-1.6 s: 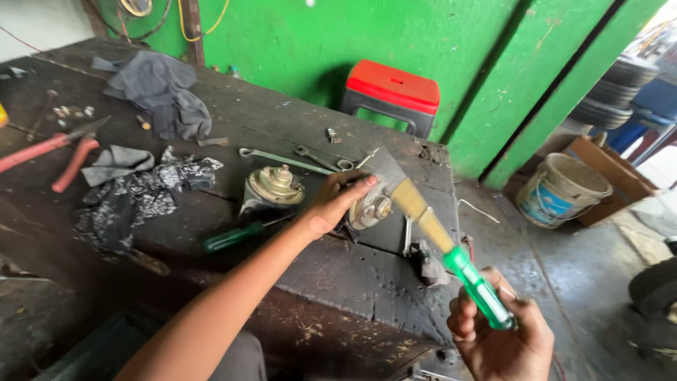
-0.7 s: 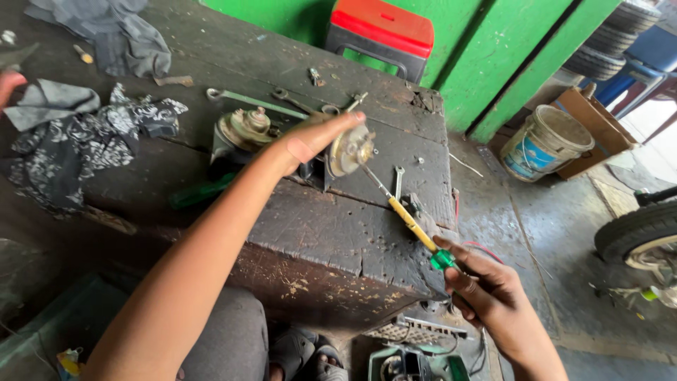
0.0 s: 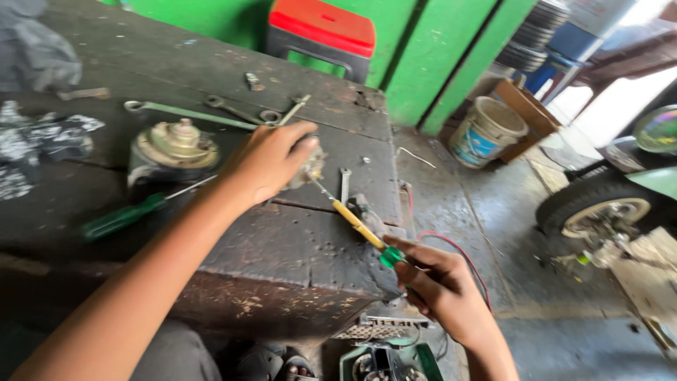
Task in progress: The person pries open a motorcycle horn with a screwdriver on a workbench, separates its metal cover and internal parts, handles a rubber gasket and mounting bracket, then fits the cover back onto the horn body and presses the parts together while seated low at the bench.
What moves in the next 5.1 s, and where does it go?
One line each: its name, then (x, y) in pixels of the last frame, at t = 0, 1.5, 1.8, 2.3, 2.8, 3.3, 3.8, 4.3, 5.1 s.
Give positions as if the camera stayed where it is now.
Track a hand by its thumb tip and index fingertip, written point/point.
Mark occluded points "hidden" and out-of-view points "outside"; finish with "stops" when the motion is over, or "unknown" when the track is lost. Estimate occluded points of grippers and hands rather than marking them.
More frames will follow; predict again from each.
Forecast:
green-handled screwdriver with yellow-sleeved shaft: (377, 242) (379, 245) (376, 244) (371, 246) (370, 247) (368, 256) (365, 254) (355, 257) (339, 269)
left hand: (315, 141)/(314, 128) (314, 147)/(313, 135) (310, 146)/(310, 135) (306, 150)/(305, 136) (306, 151)/(305, 137) (315, 146)/(294, 158) (310, 138)/(294, 155) (309, 137)/(295, 144) (311, 141)/(307, 135)
right hand: (399, 268)/(385, 247) (407, 269)/(390, 249) (406, 269)/(388, 250) (403, 271)/(383, 252) (401, 271)/(383, 254) (392, 263)/(377, 296) (368, 278)/(398, 288) (392, 288)/(369, 268) (366, 287)/(348, 266)

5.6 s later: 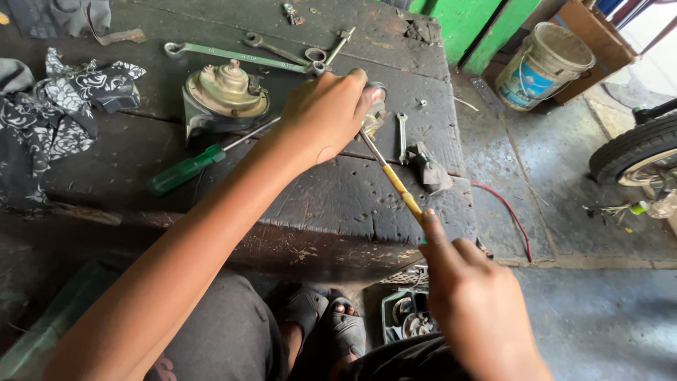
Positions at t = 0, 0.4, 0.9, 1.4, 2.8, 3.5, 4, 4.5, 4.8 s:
green-handled screwdriver with yellow-sleeved shaft: (416, 210) (419, 215) (407, 216) (407, 209) (394, 216) (385, 229) (411, 221) (426, 211) (433, 210)
black snail horn with metal back: (366, 110) (370, 109) (369, 109) (372, 109) (380, 122) (378, 125) (369, 130) (361, 102) (367, 103)
left hand: (381, 89)/(355, 102) (384, 91)/(367, 85) (378, 94)/(369, 89) (380, 94)/(362, 100) (381, 121)/(389, 100) (380, 124)/(387, 106) (374, 147)/(386, 108) (379, 108)/(368, 70) (394, 100)/(372, 97)
right hand: (427, 260)/(425, 214) (445, 259)/(434, 224) (418, 269)/(420, 230) (420, 262)/(418, 212) (402, 246)/(394, 209) (408, 263)/(383, 225) (432, 260)/(427, 218) (447, 254)/(444, 213) (454, 249)/(450, 216)

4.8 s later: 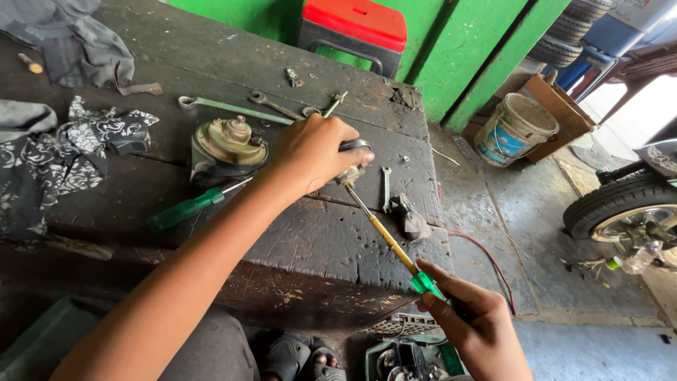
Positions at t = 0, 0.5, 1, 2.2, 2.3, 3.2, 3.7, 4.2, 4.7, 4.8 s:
green-handled screwdriver with yellow-sleeved shaft: (406, 260) (406, 249) (400, 248) (422, 232) (421, 232) (388, 278) (386, 269) (373, 274) stops
black snail horn with metal back: (349, 159) (349, 155) (348, 155) (351, 176) (349, 177) (312, 178) (310, 168) (332, 165) stops
left hand: (373, 159)/(353, 154) (369, 142)/(340, 148) (369, 141)/(340, 146) (362, 201)/(349, 153) (350, 207)/(333, 154) (310, 162)/(353, 142) (324, 159)/(330, 95) (345, 188)/(346, 160) (329, 175)/(332, 137) (326, 181)/(334, 141)
right hand: (425, 300)/(423, 267) (426, 289)/(422, 254) (417, 288)/(414, 254) (434, 272)/(432, 242) (433, 274)/(431, 243) (422, 310)/(410, 302) (402, 309)/(395, 280) (388, 306)/(383, 275) stops

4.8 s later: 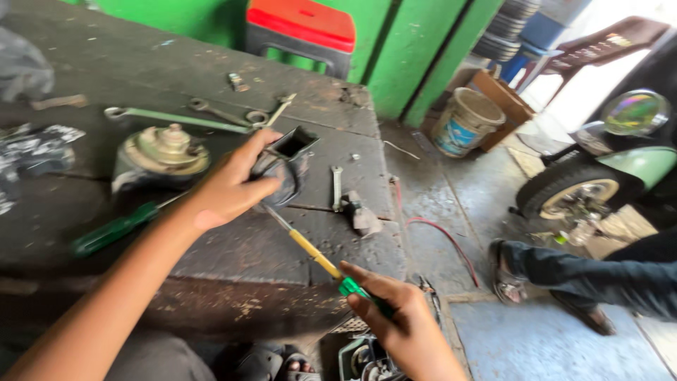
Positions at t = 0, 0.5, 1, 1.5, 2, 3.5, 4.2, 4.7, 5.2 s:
left hand: (278, 183)/(283, 141) (275, 178)/(291, 135) (275, 162)/(279, 133) (273, 163)/(283, 131) (274, 166)/(285, 134) stops

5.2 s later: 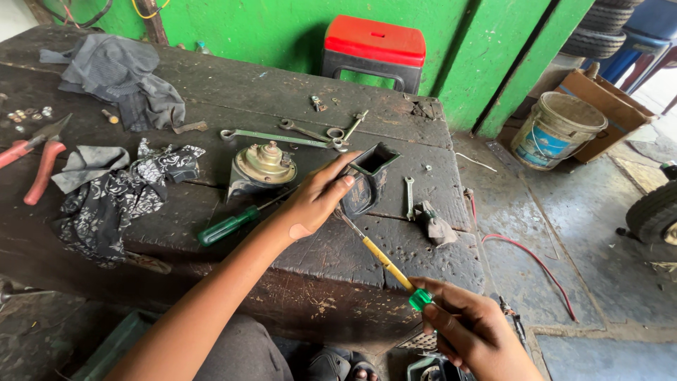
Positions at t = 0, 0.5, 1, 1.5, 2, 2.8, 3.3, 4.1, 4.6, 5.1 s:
green-handled screwdriver with yellow-sleeved shaft: (403, 279) (404, 279) (401, 279) (403, 279) (399, 284) (392, 295) (388, 298) (379, 290) (397, 287) (426, 236)
black snail horn with metal back: (365, 180) (363, 178) (363, 178) (364, 178) (373, 180) (380, 186) (380, 188) (380, 192) (359, 176) (355, 166)
left hand: (353, 178)/(362, 152) (350, 177)/(359, 152) (350, 177)/(358, 153) (352, 176)/(361, 151) (364, 177)/(370, 159) (367, 179)/(376, 164) (361, 174)/(378, 169) (359, 182)/(373, 172) (339, 164)/(353, 151) (355, 166)/(343, 139)
right hand: (426, 310)/(412, 283) (425, 311)/(411, 283) (421, 310)/(408, 282) (422, 311)/(403, 282) (423, 312)/(405, 289) (402, 332)/(388, 294) (397, 322)/(385, 295) (368, 334)/(374, 286) (392, 328)/(394, 282) (442, 304)/(443, 245)

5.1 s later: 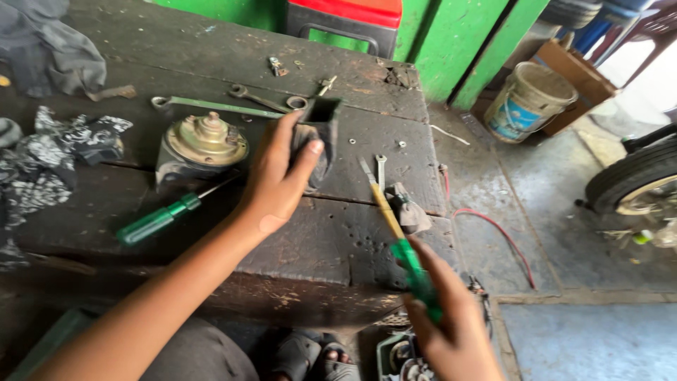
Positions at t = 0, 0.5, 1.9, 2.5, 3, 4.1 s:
green-handled screwdriver with yellow-sleeved shaft: (396, 228) (339, 206) (331, 194) stops
black snail horn with metal back: (315, 144) (311, 147) (279, 150) stops
small grey taped cloth bundle: (408, 210) (408, 210) (389, 234) (405, 237) (413, 253) (431, 266)
left hand: (316, 144)/(302, 111) (315, 148)/(294, 108) (359, 236)/(352, 235) (383, 252)/(385, 227) (399, 271)/(403, 235) (402, 285)/(406, 258)
right hand: (411, 297)/(414, 234) (354, 258)/(361, 211) (395, 256)/(407, 240) (408, 269)/(414, 248) (421, 276)/(415, 271) (416, 282)/(433, 259)

